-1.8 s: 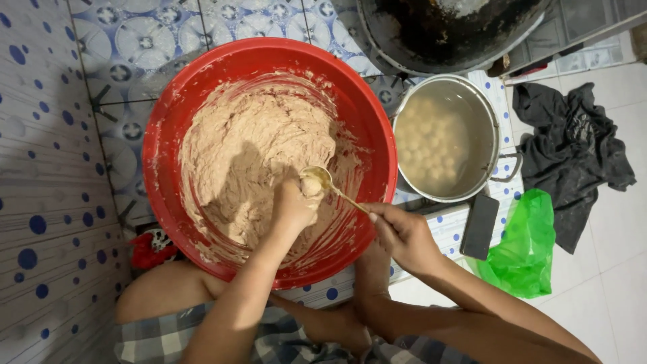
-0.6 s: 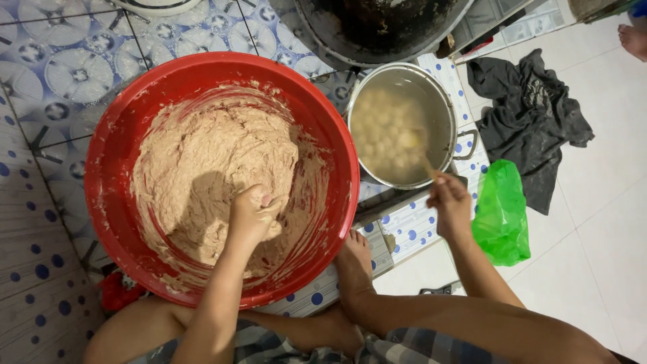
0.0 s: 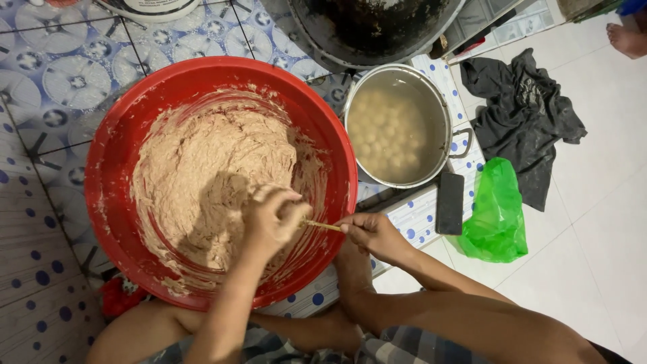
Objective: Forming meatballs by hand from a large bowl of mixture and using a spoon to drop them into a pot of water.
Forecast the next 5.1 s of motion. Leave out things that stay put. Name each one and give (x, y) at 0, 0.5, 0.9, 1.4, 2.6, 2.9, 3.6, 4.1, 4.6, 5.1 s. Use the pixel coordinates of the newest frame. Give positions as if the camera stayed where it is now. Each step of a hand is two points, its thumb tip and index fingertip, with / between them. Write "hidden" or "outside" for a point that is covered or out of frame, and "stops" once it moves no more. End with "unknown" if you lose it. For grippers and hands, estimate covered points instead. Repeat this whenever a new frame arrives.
gold spoon: (315, 223) (319, 228) (325, 226) (325, 224) (337, 202) (336, 189) (311, 214) (364, 189) (367, 190) (360, 177)
handful of meat paste: (289, 210) (254, 197) (252, 196) (258, 209) (266, 204) (297, 218) (313, 230) (287, 215) (281, 213) (277, 215)
left hand: (303, 206)/(298, 196) (258, 185)/(247, 183) (256, 178)/(255, 188) (267, 191)/(255, 188) (248, 179)/(268, 187) (290, 181)/(304, 197) (322, 218)/(326, 226) (300, 203)/(294, 190) (304, 202)/(288, 206) (295, 205)/(284, 195)
right hand: (345, 226)/(338, 229) (355, 236)/(348, 238) (358, 235)/(350, 234) (358, 233)/(350, 232) (369, 219)/(360, 216) (346, 219)/(343, 210) (333, 227)/(331, 216) (365, 212)/(363, 212) (363, 222)/(355, 218) (370, 205)/(363, 201)

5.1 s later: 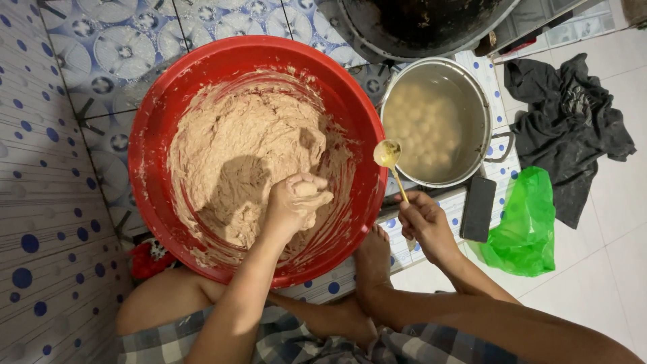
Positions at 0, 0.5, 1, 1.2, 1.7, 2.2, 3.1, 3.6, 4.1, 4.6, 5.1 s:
gold spoon: (395, 174) (373, 168) (356, 176) (354, 176) (341, 189) (335, 206) (442, 171) (343, 224) (345, 223) (364, 206) (360, 210)
handful of meat paste: (307, 202) (306, 203) (301, 206) (302, 203) (306, 209) (302, 212) (297, 208) (311, 209) (299, 201) (291, 189) (287, 197)
left hand: (327, 194)/(316, 183) (321, 188)/(316, 200) (323, 199)/(304, 206) (316, 190)/(313, 191) (328, 200)/(314, 196) (308, 207)/(304, 200) (312, 201)/(308, 191) (318, 190)/(314, 179) (308, 180)/(302, 177) (305, 179)/(293, 185) (298, 182)/(285, 182)
right hand: (402, 203)/(395, 198) (405, 196)/(399, 195) (392, 202)/(383, 205) (392, 201)/(385, 202) (378, 212)/(372, 209) (369, 221)/(367, 226) (457, 200)/(454, 197) (379, 235)/(373, 235) (381, 235)/(376, 238) (395, 228)/(387, 230) (392, 228)/(386, 230)

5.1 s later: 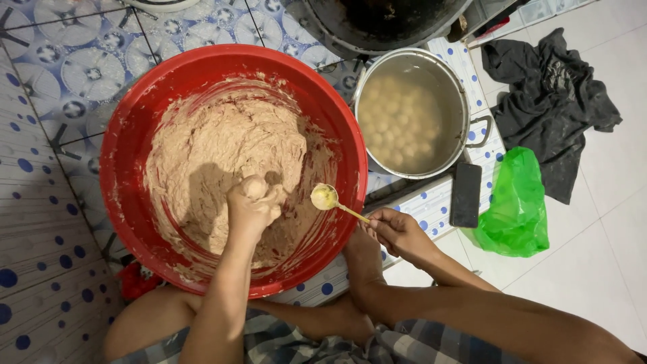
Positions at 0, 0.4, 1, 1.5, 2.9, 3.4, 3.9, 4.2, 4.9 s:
gold spoon: (342, 207) (342, 207) (338, 205) (338, 205) (318, 203) (437, 129) (453, 123) (422, 119) (328, 213)
handful of meat paste: (265, 202) (270, 197) (266, 197) (271, 204) (288, 210) (285, 206) (287, 205) (279, 203) (298, 201)
meatball: (255, 187) (257, 188) (260, 191) (263, 193) (294, 198) (419, 116) (440, 110) hidden hidden
left hand: (275, 186)/(262, 188) (286, 180)/(279, 180) (269, 184)/(255, 200) (286, 191)/(274, 194) (297, 206)/(293, 199) (291, 210)/(289, 195) (290, 207)/(289, 194) (287, 199)/(287, 178) (317, 192)/(315, 192)
right hand: (375, 222)/(369, 225) (374, 221)/(368, 226) (371, 220)/(366, 224) (371, 219)/(365, 222) (351, 213)/(348, 218) (449, 155)/(446, 155) (471, 143)/(468, 139) (438, 151)/(429, 147) (356, 215)/(351, 220)

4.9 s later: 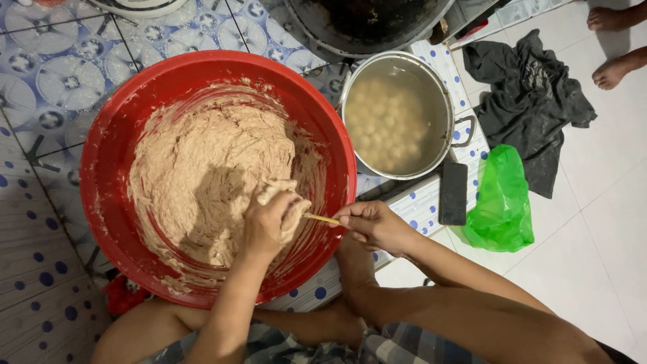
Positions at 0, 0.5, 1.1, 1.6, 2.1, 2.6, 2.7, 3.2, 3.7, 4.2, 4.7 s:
gold spoon: (315, 217) (316, 225) (326, 209) (327, 209) (325, 210) (325, 203) (322, 184) (290, 188) (306, 205) (427, 123) (430, 117)
handful of meat paste: (285, 206) (255, 199) (246, 194) (250, 201) (250, 206) (248, 200) (253, 201) (266, 204) (276, 209) (271, 208) (267, 207)
meatball: hidden hidden hidden (244, 187) (243, 195) (243, 192) (246, 193) (256, 195) (284, 199) (413, 111) hidden
left hand: (304, 197)/(302, 197) (259, 177)/(247, 181) (249, 177)/(252, 180) (266, 183)/(254, 198) (270, 197)/(256, 194) (273, 187)/(263, 181) (279, 194)/(265, 180) (286, 190)/(277, 190) (286, 209)/(281, 202) (272, 203)/(273, 204) (275, 200)/(265, 207)
right hand: (344, 219)/(338, 223) (351, 231)/(344, 235) (359, 221)/(349, 224) (361, 221)/(351, 223) (360, 220)/(350, 221) (361, 216)/(350, 214) (358, 204)/(347, 200) (325, 208)/(314, 198) (341, 210)/(336, 213) (440, 146)/(435, 141) (441, 140)/(435, 133)

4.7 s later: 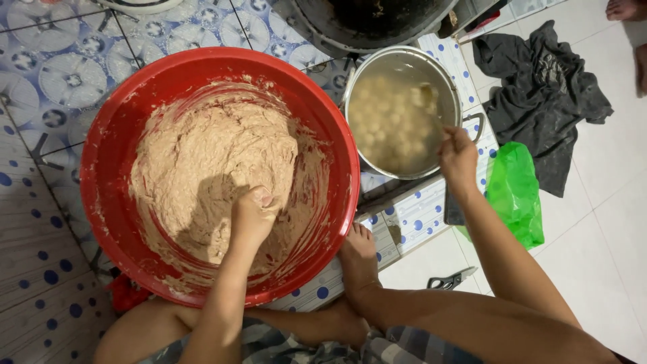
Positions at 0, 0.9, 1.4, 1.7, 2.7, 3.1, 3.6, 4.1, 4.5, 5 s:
gold spoon: (437, 114) (298, 217) (292, 222) (311, 207) (301, 202) (329, 199) stops
handful of meat paste: (267, 207) (261, 214) (257, 212) (254, 206) (245, 201) (239, 202) (255, 205) stops
meatball: hidden hidden hidden hidden hidden (231, 193) (239, 195) (247, 197) (253, 199) (254, 198)
left hand: (276, 201)/(266, 208) (253, 188)/(255, 188) (255, 187)/(247, 189) (230, 171)/(244, 180) (229, 177)/(235, 181) (264, 190)/(252, 194) (274, 190)/(268, 187) (254, 182)/(247, 205) (283, 200)/(271, 196) (280, 191)/(275, 192)
right hand: (447, 139)/(441, 131) (330, 223)/(322, 222) (325, 236)/(312, 228) (341, 225)/(321, 209) (352, 234)/(335, 213) (364, 221)/(351, 210) stops

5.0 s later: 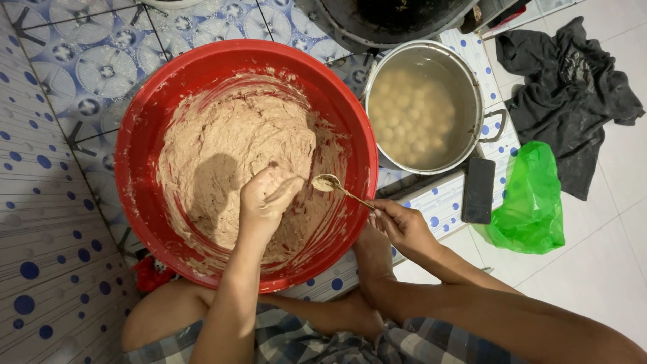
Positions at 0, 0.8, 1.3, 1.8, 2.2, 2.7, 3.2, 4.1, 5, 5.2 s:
gold spoon: (345, 191) (343, 191) (344, 191) (324, 177) (321, 191) (344, 195) (459, 145) (448, 147) stops
handful of meat paste: (278, 192) (280, 193) (279, 193) (292, 199) (293, 198) (299, 195) (296, 200) (301, 209) (302, 214) (302, 217)
meatball: (273, 187) (275, 185) (281, 187) (286, 189) (290, 186) (324, 187) (446, 132) hidden hidden hidden
left hand: (298, 180)/(294, 181) (302, 189)/(292, 178) (298, 182)/(289, 189) (315, 195)/(301, 185) (317, 192)/(304, 190) (304, 200)/(296, 188) (306, 199)/(297, 192) (308, 196)/(305, 201) (313, 223)/(303, 221) (313, 226)/(303, 225)
right hand: (378, 213)/(367, 204) (377, 213)/(366, 204) (377, 213)/(366, 203) (367, 203)/(354, 190) (356, 212)/(345, 200) (381, 208)/(374, 205) (471, 171)/(467, 161) (468, 168)/(460, 162) stops

